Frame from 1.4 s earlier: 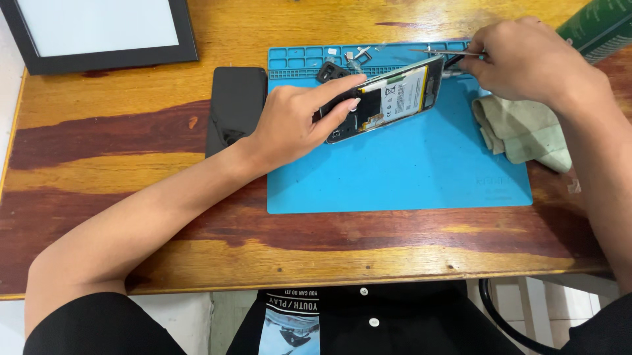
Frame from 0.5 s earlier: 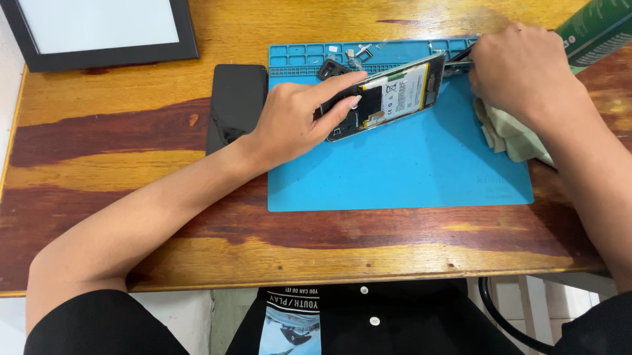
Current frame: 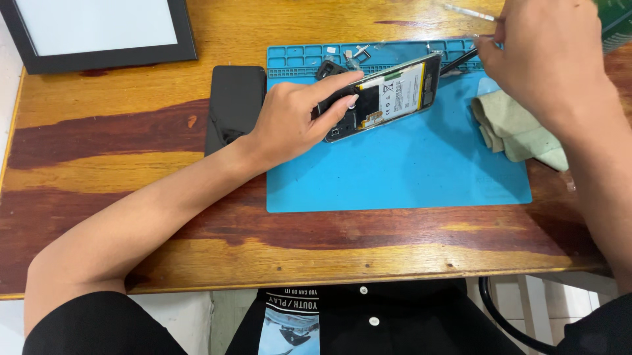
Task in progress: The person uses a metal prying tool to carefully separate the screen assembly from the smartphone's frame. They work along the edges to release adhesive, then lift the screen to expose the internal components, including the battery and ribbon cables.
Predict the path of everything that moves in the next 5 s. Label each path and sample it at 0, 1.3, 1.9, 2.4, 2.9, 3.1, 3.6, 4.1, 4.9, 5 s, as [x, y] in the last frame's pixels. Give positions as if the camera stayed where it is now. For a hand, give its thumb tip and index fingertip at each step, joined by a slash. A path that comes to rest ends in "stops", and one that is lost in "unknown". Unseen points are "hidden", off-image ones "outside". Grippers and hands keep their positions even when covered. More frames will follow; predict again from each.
opened smartphone with silver frame: [378, 99] [374, 101] [374, 101] [373, 101] [374, 100] [378, 99] [403, 108] [397, 124] [394, 115] [394, 117]
metal prying tool: [494, 19] [452, 51] [464, 55] [428, 66] [487, 86] [513, 56] [519, 50] [488, 78] [500, 37] [500, 38]
left hand: [352, 103]/[359, 73] [352, 104]/[357, 73] [352, 103]/[357, 72] [351, 103]/[358, 73] [351, 102]/[358, 73] [343, 87]/[360, 69] [360, 139]/[371, 101] [359, 140]/[360, 126] [362, 128]/[357, 114] [364, 130]/[357, 116]
right hand: [481, 41]/[506, 33] [425, 81]/[422, 84] [429, 82]/[425, 75] [412, 93]/[413, 84] [471, 130]/[488, 116] [493, 78]/[482, 81] [469, 88]/[477, 80] [460, 115]/[468, 107] [475, 53]/[463, 65] [474, 52]/[461, 63]

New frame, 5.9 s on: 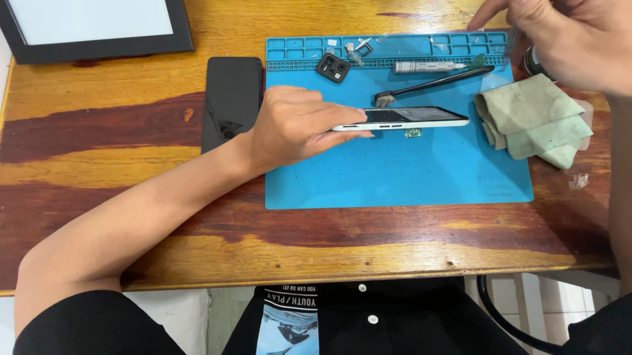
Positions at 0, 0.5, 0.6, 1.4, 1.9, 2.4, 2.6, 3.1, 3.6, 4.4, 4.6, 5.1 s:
opened smartphone with silver frame: [399, 119] [397, 111] [395, 112] [391, 109] [390, 102] [385, 98] [391, 98] [386, 100] [385, 102] [382, 102] stops
metal prying tool: [515, 35] [468, 40] [457, 43] [466, 42] [452, 37] [485, 36] [498, 38] [513, 39] [499, 43] [503, 43] [505, 41] [499, 44]
left hand: [366, 135]/[357, 120] [360, 119]/[350, 110] [361, 119]/[353, 112] [362, 121]/[348, 108] [353, 109]/[363, 86] [359, 107]/[358, 81] [358, 108]/[357, 85] [356, 109]/[355, 86] stops
right hand: [503, 1]/[479, 29] [460, 42]/[447, 52] [454, 39]/[438, 53] [470, 46]/[446, 61] [453, 28]/[445, 37] [474, 35]/[477, 43] [476, 29]/[488, 40] [459, 41]/[502, 51] [445, 47]/[487, 58] [445, 48]/[486, 61] [448, 49]/[488, 60] [442, 45]/[482, 58]

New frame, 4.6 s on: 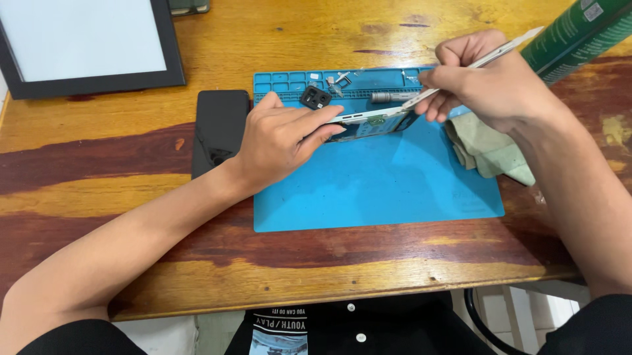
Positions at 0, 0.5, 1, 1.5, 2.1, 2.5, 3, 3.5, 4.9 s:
metal prying tool: [470, 67] [465, 70] [452, 77] [454, 70] [459, 71] [456, 72] [459, 74] [453, 71] [450, 74]
left hand: [341, 132]/[339, 111] [340, 131]/[338, 111] [341, 131]/[336, 110] [341, 131]/[338, 111] [341, 131]/[338, 111] [340, 133]/[337, 112] [340, 133]/[337, 111] [341, 133]/[338, 113] [338, 135]/[326, 120]
right hand: [422, 74]/[457, 84] [416, 71]/[451, 82] [407, 78]/[437, 92] [414, 68]/[448, 82] [414, 74]/[451, 86] [411, 76]/[444, 87] [418, 81]/[452, 93] [417, 73]/[448, 85] [412, 77]/[443, 89]

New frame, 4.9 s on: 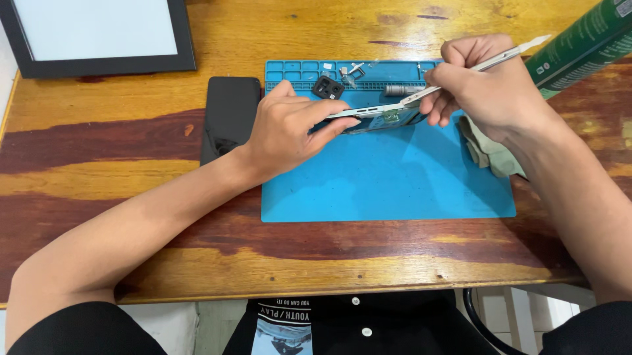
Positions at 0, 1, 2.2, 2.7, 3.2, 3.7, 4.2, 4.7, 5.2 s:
opened smartphone with silver frame: [375, 116] [370, 130] [365, 144] [358, 143] [377, 141] [371, 141] [365, 165] [375, 160] [370, 139]
metal prying tool: [472, 70] [419, 90] [420, 138] [428, 142] [477, 127] [439, 142] [519, 136] [526, 153] [520, 132]
left hand: [353, 127]/[341, 111] [354, 148]/[340, 137] [350, 155]/[345, 136] [355, 157]/[349, 137] [355, 158]/[348, 139] [350, 147]/[349, 133] [370, 181]/[363, 163] [367, 169]/[376, 143] [371, 154]/[365, 125]
right hand: [432, 72]/[463, 86] [376, 107]/[369, 108] [369, 133]/[354, 150] [378, 133]/[367, 148] [411, 99]/[398, 112] [381, 128]/[377, 93] [474, 133]/[435, 112] [470, 186]/[444, 142] [451, 180]/[449, 109]

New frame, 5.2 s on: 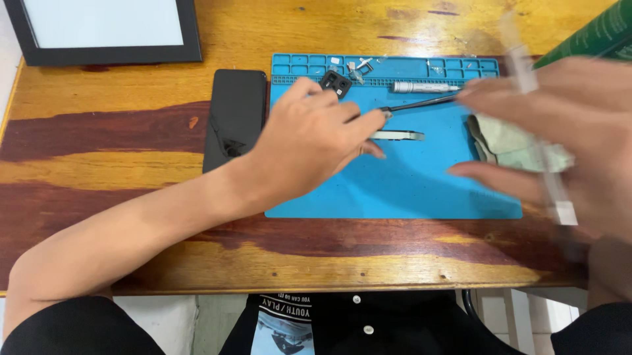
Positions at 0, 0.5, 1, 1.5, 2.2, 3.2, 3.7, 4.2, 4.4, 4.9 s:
metal prying tool: [538, 133] [453, 154] [493, 89] [495, 82] [484, 87] [459, 105] [487, 86] [490, 89] [503, 81] [467, 102]
left hand: [381, 151]/[376, 121] [360, 154]/[354, 136] [359, 140]/[358, 126] [362, 151]/[367, 142] [369, 154]/[369, 139] [372, 151]/[371, 137] [371, 148]/[368, 134] stops
right hand: [463, 180]/[465, 108] [418, 156]/[435, 139] [449, 72]/[443, 62] [478, 81]/[444, 108] [453, 85]/[436, 112] [425, 108]/[415, 130] [453, 88]/[435, 109] [459, 86]/[437, 112] [478, 71]/[452, 104] [444, 97]/[425, 121]

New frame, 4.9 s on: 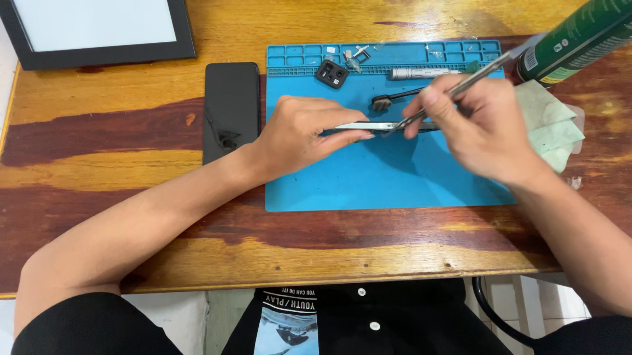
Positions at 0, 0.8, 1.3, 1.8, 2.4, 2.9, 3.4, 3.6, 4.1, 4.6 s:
opened smartphone with silver frame: [382, 127] [383, 128] [382, 127] [378, 126] [377, 127] [380, 130] [379, 126] [378, 122] [381, 117] [388, 115]
metal prying tool: [462, 86] [481, 74] [428, 128] [405, 157] [424, 141] [411, 155] [399, 156] [401, 145] [441, 105] [487, 58]
left hand: [365, 139]/[362, 122] [365, 139]/[362, 124] [366, 138]/[362, 122] [364, 137]/[362, 124] [363, 138]/[363, 122] [363, 141]/[363, 126] [361, 137]/[365, 124] [362, 134]/[365, 117] [363, 129]/[364, 108] [364, 123]/[379, 101]
right hand: [438, 82]/[420, 108] [437, 85]/[427, 105] [417, 128]/[408, 113] [413, 140]/[401, 120] [420, 129]/[412, 111] [401, 142]/[397, 123] [417, 134]/[405, 118] [417, 127]/[402, 107] [442, 106]/[424, 102] [491, 35]/[466, 65]

